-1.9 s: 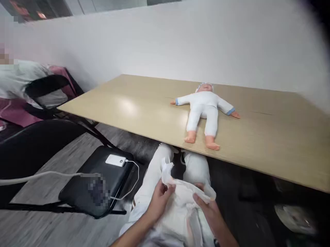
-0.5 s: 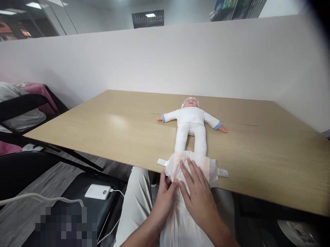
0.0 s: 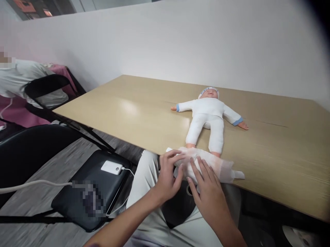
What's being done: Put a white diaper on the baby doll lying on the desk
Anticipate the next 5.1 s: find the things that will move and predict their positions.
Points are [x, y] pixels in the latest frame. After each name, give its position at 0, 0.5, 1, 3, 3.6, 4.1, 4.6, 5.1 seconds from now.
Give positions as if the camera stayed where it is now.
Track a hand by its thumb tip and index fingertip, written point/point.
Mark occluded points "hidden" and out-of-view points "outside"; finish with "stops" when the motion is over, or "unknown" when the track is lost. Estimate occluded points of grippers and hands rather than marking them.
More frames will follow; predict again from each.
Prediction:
white diaper: [199, 165] [198, 172] [196, 171] hidden [214, 131] [214, 131] [214, 131] [213, 129]
baby doll in white outfit: [208, 112] [208, 112] [208, 112] [209, 103] [211, 109] stops
left hand: [181, 167]/[185, 155] [186, 150]/[199, 144] [196, 146]/[218, 150] [234, 108]/[240, 100] [200, 134]/[210, 128] [184, 137]/[198, 134] [198, 139]/[202, 132] [200, 131]/[200, 131]

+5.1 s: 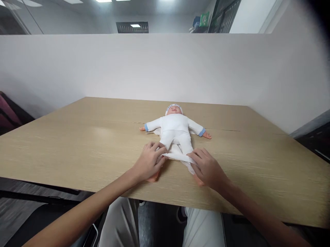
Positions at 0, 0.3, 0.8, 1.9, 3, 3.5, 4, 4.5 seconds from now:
white diaper: [176, 154] [176, 140] [173, 135] [173, 139] [173, 141] [177, 144] stops
left hand: [167, 156]/[168, 155] [167, 132]/[168, 133] unknown
right hand: [192, 161]/[187, 160] [189, 136]/[184, 136] [181, 124]/[179, 127] [187, 141]/[183, 129] [195, 142]/[197, 142] [193, 140]/[201, 146] [197, 133]/[201, 140] [194, 131]/[196, 140]

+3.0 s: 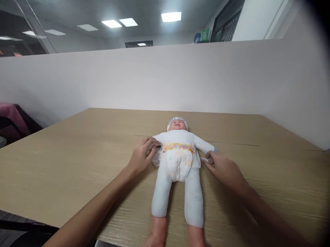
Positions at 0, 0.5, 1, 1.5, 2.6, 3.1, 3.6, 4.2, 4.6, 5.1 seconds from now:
white diaper: [179, 161] [183, 165] [180, 166] [180, 166] [178, 162] [176, 161] [173, 164] [173, 162] [171, 163] [172, 167]
left hand: [156, 147]/[162, 146] [203, 162]/[198, 148] [201, 163]/[197, 144] [202, 165]/[199, 144] [183, 145]/[191, 132] [154, 147]/[156, 146] [159, 157]/[158, 150] [150, 156]/[147, 160] [149, 145]/[146, 153] [149, 141]/[145, 150]
right hand: [206, 160]/[208, 160] [203, 158]/[213, 166] [208, 150]/[214, 159] [204, 148]/[208, 159] [193, 146]/[188, 147] [195, 155]/[186, 149] [166, 147]/[166, 149] [159, 150]/[163, 141] [163, 143]/[159, 138] [162, 156]/[159, 161]

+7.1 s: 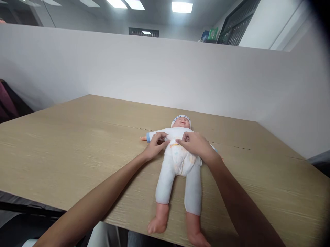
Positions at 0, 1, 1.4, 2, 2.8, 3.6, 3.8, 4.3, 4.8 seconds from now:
white diaper: [182, 158] [182, 157] [181, 150] [182, 151] [181, 151] stops
left hand: [169, 141]/[169, 138] [178, 172]/[169, 171] [177, 164]/[170, 165] [176, 163]/[173, 164] [175, 163]/[168, 158] [177, 162]/[176, 158] [176, 160]/[173, 157] stops
right hand: [178, 140]/[186, 144] [186, 173]/[186, 174] [183, 165]/[183, 166] [185, 173]/[180, 165] [186, 167]/[187, 165] [183, 169]/[185, 162] [184, 165]/[190, 160] [187, 163]/[192, 160] [189, 162]/[192, 165]

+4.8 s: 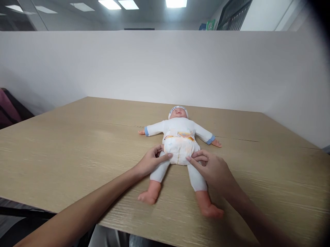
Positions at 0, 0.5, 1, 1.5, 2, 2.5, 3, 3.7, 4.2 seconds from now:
left hand: [173, 154]/[172, 152] [172, 152]/[172, 153] [173, 153]/[173, 154] [172, 150]/[172, 153] [175, 154]/[177, 152] [176, 159]/[175, 156] [177, 163]/[176, 156] [172, 150]/[173, 150] [171, 150]/[170, 151]
right hand: [189, 157]/[192, 160] [186, 157]/[187, 157] [184, 158]/[186, 157] [184, 156]/[188, 161] [182, 156]/[183, 157] [183, 155]/[181, 152] [181, 160]/[189, 164] [187, 153]/[184, 152] [189, 153]/[189, 157]

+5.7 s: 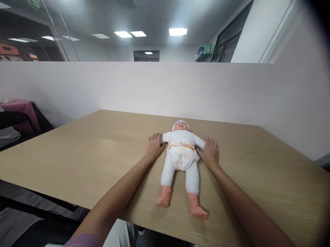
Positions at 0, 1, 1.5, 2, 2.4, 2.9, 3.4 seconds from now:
white diaper: [182, 156] [208, 193] outside hidden hidden hidden hidden
baby doll in white outfit: [181, 143] [192, 169] outside hidden hidden hidden hidden
left hand: [164, 144]/[163, 136] [164, 167]/[159, 165] outside unknown
right hand: [200, 146]/[204, 139] [207, 157]/[206, 151] outside outside unknown

